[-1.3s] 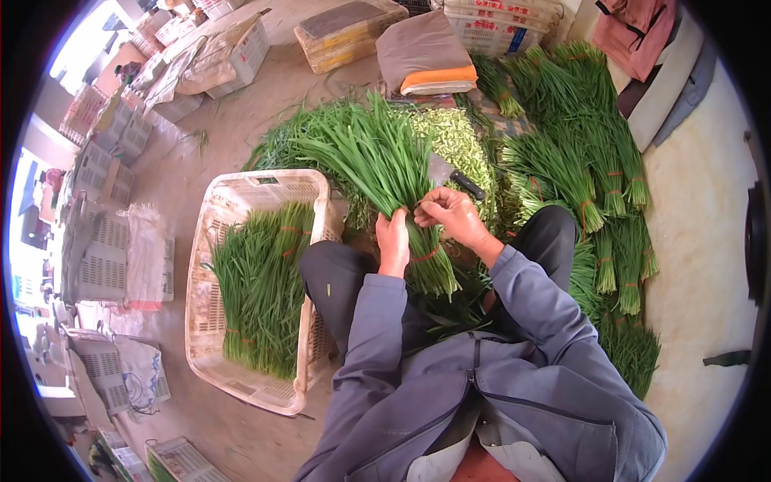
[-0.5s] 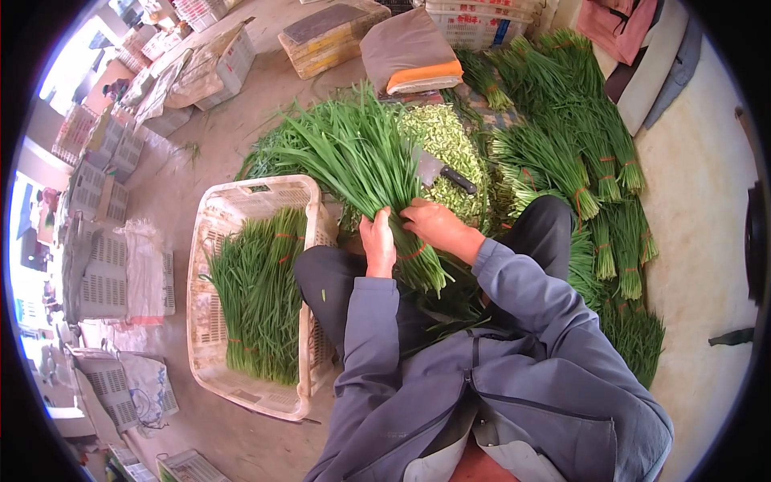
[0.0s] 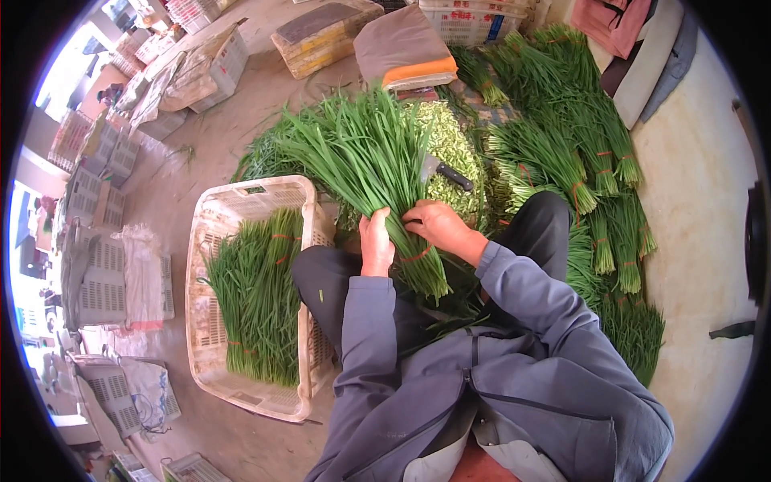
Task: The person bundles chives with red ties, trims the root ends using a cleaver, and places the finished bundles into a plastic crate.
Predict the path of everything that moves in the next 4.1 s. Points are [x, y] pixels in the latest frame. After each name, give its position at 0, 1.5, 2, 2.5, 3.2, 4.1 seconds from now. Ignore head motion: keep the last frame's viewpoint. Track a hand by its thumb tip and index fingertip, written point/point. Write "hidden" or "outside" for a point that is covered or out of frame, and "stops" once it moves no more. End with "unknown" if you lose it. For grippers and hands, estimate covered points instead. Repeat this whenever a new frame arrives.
bundle of chives with red tie: [382, 190] [366, 198] [360, 194] [363, 189] [381, 189] [366, 196]
left hand: [384, 210]/[383, 199] [355, 210]/[361, 194] [353, 206]/[358, 191] [357, 206]/[363, 189] [367, 204]/[378, 186] [355, 205]/[366, 189]
right hand: [408, 227]/[406, 222] [423, 231]/[424, 234] [404, 228]/[408, 220] [412, 256]/[412, 247] [417, 195]/[422, 186] [477, 242]/[474, 243]

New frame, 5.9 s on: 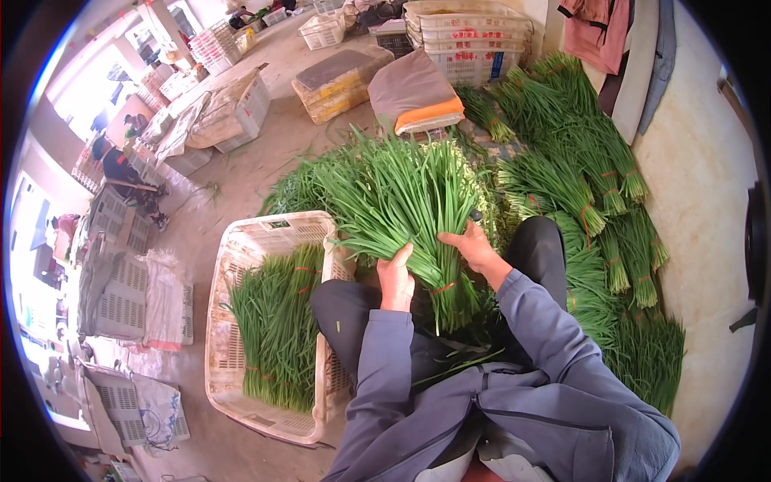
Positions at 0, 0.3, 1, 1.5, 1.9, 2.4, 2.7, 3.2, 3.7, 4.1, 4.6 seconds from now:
bundle of chives with red tie: [416, 229] [410, 228] [406, 227] [394, 229] [387, 231] [380, 233] [387, 227] [434, 234] stops
left hand: [407, 245]/[399, 233] [411, 243]/[402, 231] [403, 242]/[394, 231] [394, 242]/[384, 233] [381, 241]/[371, 233] [372, 244]/[363, 238] [387, 241]/[374, 231] [431, 250]/[422, 236] [429, 254]/[421, 241] [423, 258]/[416, 244] [424, 254]/[415, 239]
right hand: [440, 233]/[445, 221] [445, 229]/[465, 206] [428, 255]/[428, 251] [431, 274]/[428, 269] [464, 324]/[462, 320] [475, 344]/[465, 343] [447, 271]/[445, 265] [410, 208]/[411, 204] [433, 196]/[428, 181] [458, 189]/[448, 182] [438, 199]/[438, 188]

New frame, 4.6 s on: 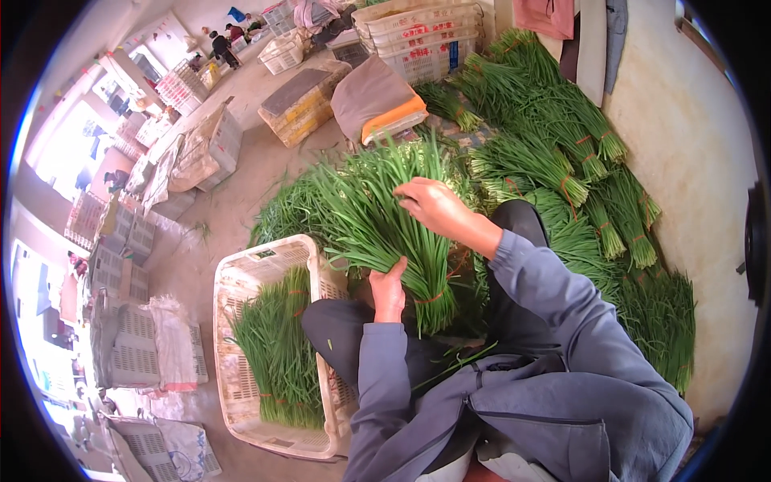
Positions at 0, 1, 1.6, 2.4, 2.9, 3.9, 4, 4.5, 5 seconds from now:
bundle of chives with red tie: [407, 235] [415, 236] [429, 239] [390, 238] [404, 232] [285, 367] [295, 361] [293, 351] [265, 309]
left hand: [404, 259]/[392, 245] [412, 259]/[406, 248] [426, 259]/[417, 246] [386, 253]/[377, 243] [387, 251]/[384, 243] [254, 340]/[243, 333] [266, 331]/[256, 326] [293, 305]/[281, 304] [283, 315]/[267, 316]
right hand: [402, 204]/[400, 193] [410, 169]/[408, 176] [381, 167]/[380, 179] [402, 264]/[408, 232] [418, 279]/[419, 238] [384, 257]/[371, 283] [418, 252]/[401, 275] [435, 267]/[424, 282] [549, 311]/[541, 315]

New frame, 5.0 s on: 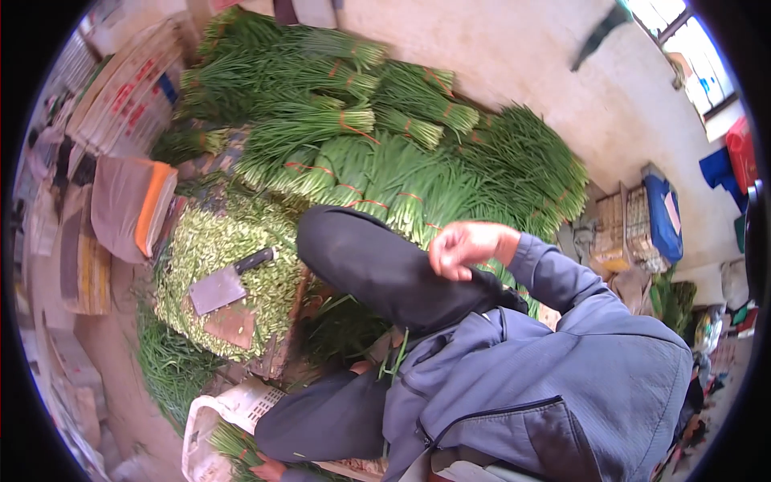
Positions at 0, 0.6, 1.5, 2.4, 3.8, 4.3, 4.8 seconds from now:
bundle of chives with red tie: [241, 451] [272, 478] [274, 472] stops
bundle of chives with red tie: [448, 195] [433, 202] [125, 350] [233, 362] [237, 372] [225, 369] [183, 338]
cleaver with black handle: [228, 283] [228, 283] hidden [228, 239] [214, 299] [226, 278] [225, 276]
left hand: [257, 449]/[251, 463] outside [113, 339]/[65, 317] [253, 306]/[199, 322] [242, 307]/[221, 315] [229, 334]/[182, 349] [255, 396]/[232, 393]
right hand: [442, 263]/[436, 271] [429, 231]/[420, 223] [174, 350]/[87, 285] [263, 242]/[256, 229] [236, 292]/[238, 287] [254, 290]/[260, 293] [220, 331]/[212, 334]

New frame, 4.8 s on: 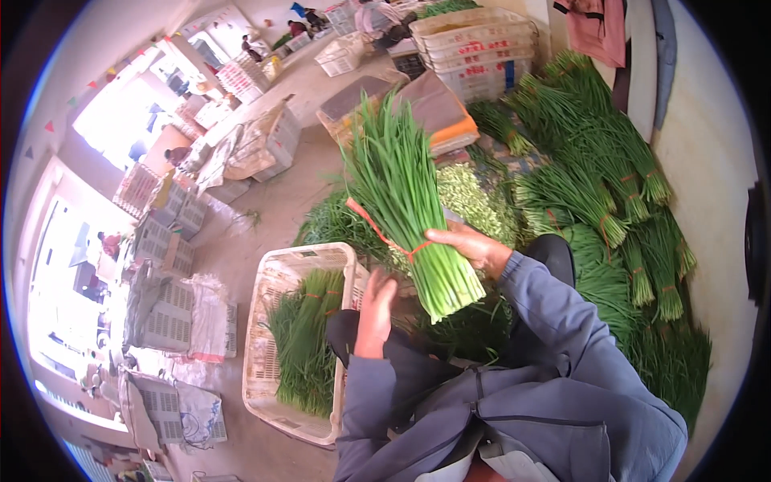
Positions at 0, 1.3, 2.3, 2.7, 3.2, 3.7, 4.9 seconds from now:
bundle of chives with red tie: [407, 211] [404, 253] [413, 246] [413, 257] [411, 258] [410, 251] [426, 255]
left hand: [391, 277]/[379, 263] [383, 254]/[403, 239] [379, 270]/[401, 251] [412, 267]/[410, 258] [411, 265]/[408, 256] [398, 260]/[409, 247] [411, 265]/[410, 258]
right hand: [429, 231]/[417, 230] [449, 346]/[450, 346] [430, 283]/[436, 259] [438, 278]/[452, 276] [434, 246]/[436, 248] [483, 266]/[490, 244] [445, 227]/[444, 221]

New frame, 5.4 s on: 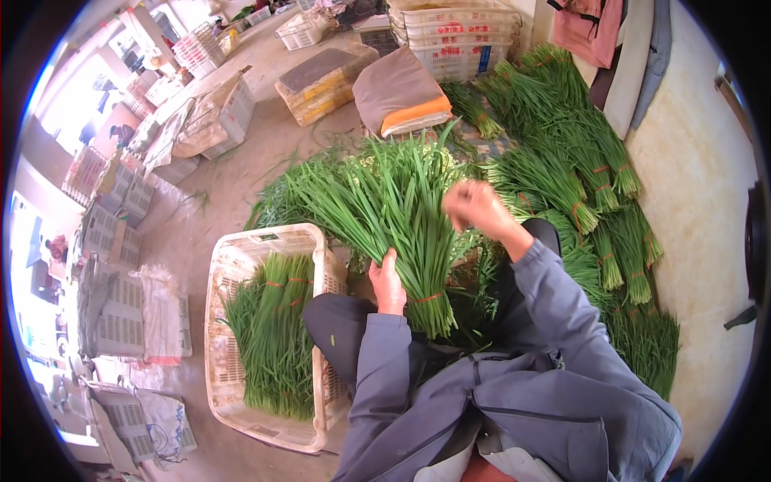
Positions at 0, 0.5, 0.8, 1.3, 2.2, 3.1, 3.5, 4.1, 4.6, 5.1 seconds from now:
bundle of chives with red tie: [407, 239] [402, 236] [402, 249] [396, 233] [397, 239] [399, 239] [387, 246] [379, 252] [368, 250] [368, 247]
left hand: [390, 249]/[388, 240] [370, 245]/[396, 233] [400, 251]/[405, 244] [396, 253]/[391, 240] [397, 252]/[390, 240] [395, 250]/[393, 240] [367, 247]/[381, 233] [362, 251]/[368, 244] [356, 250]/[359, 242] [358, 251]/[354, 247]
right hand: [458, 211]/[454, 216] [428, 264]/[420, 273] [418, 293]/[429, 259] [407, 231]/[411, 213] [403, 222]/[400, 208] [423, 234]/[419, 231] [467, 227]/[461, 226] [423, 385]/[414, 383] [427, 289]/[442, 255] [442, 314]/[445, 311]

